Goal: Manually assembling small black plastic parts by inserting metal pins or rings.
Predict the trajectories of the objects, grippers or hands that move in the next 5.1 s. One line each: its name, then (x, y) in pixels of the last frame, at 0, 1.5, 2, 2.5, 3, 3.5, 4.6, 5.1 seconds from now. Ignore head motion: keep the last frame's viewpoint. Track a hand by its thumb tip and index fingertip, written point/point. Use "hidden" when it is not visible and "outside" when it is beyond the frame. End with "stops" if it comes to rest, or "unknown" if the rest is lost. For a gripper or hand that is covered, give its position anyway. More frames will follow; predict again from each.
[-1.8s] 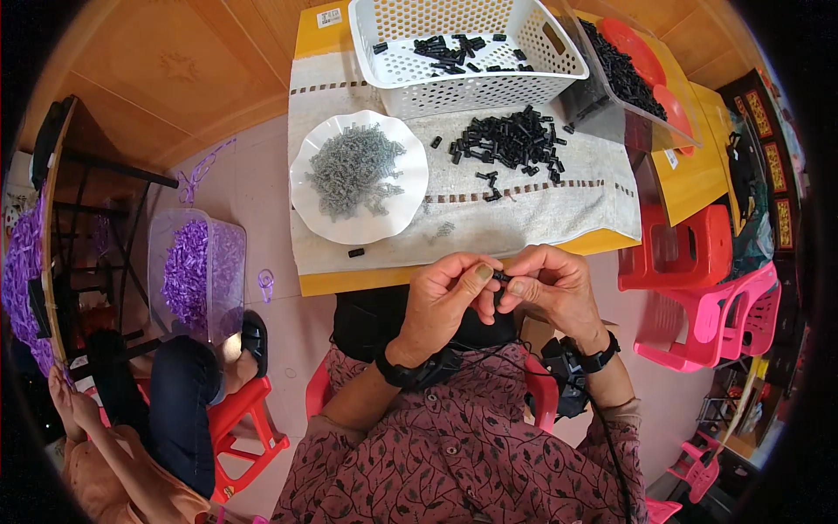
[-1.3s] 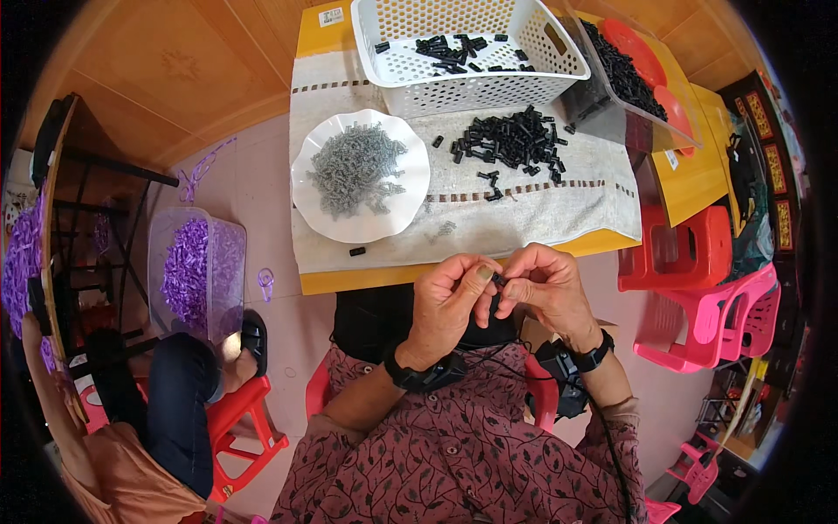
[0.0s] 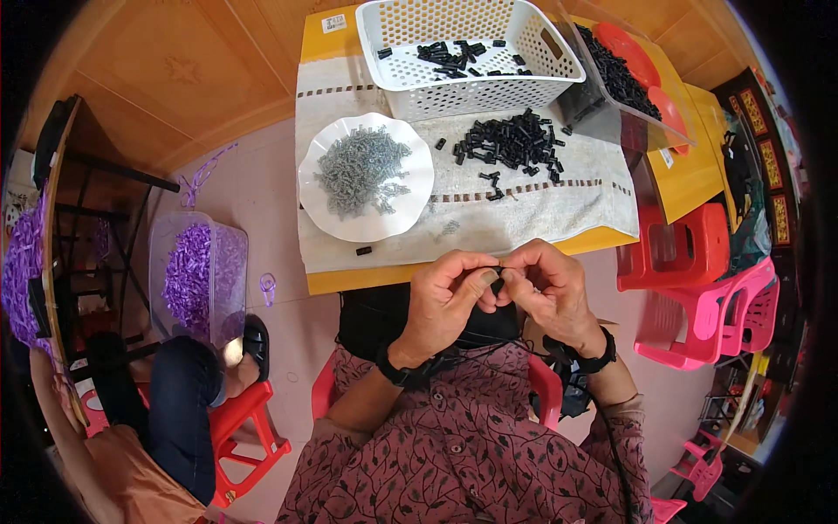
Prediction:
small black plastic part: (499, 272) (499, 270) (499, 271) (500, 273) (502, 281) (503, 281) (508, 298) (501, 276)
left hand: (487, 274)/(493, 263) (483, 271)/(495, 259) (484, 273)/(495, 263) (486, 276)/(497, 264) (487, 282)/(498, 272) (487, 281)/(498, 274) (497, 292)/(507, 287) (479, 276)/(496, 266)
right hand: (510, 276)/(512, 271) (519, 274)/(511, 262) (514, 278)/(510, 267) (517, 277)/(510, 271) (515, 284)/(511, 278) (517, 283)/(510, 273) (513, 296)/(513, 292) (519, 281)/(518, 273)

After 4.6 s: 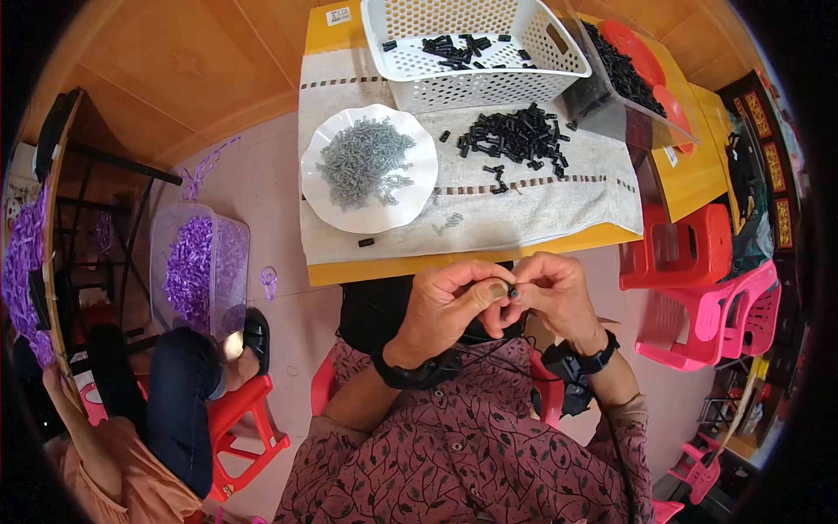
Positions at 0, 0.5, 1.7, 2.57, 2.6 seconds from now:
small black plastic part: (512, 292) (505, 269) stops
left hand: (500, 286)/(511, 280) (483, 269)/(500, 259) (483, 267)/(499, 258) (490, 272)/(499, 263) (489, 273)/(499, 263)
right hand: (517, 290)/(517, 286) (523, 275)/(523, 266) (520, 274)/(515, 262) (514, 279)/(518, 271) (514, 279)/(518, 272)

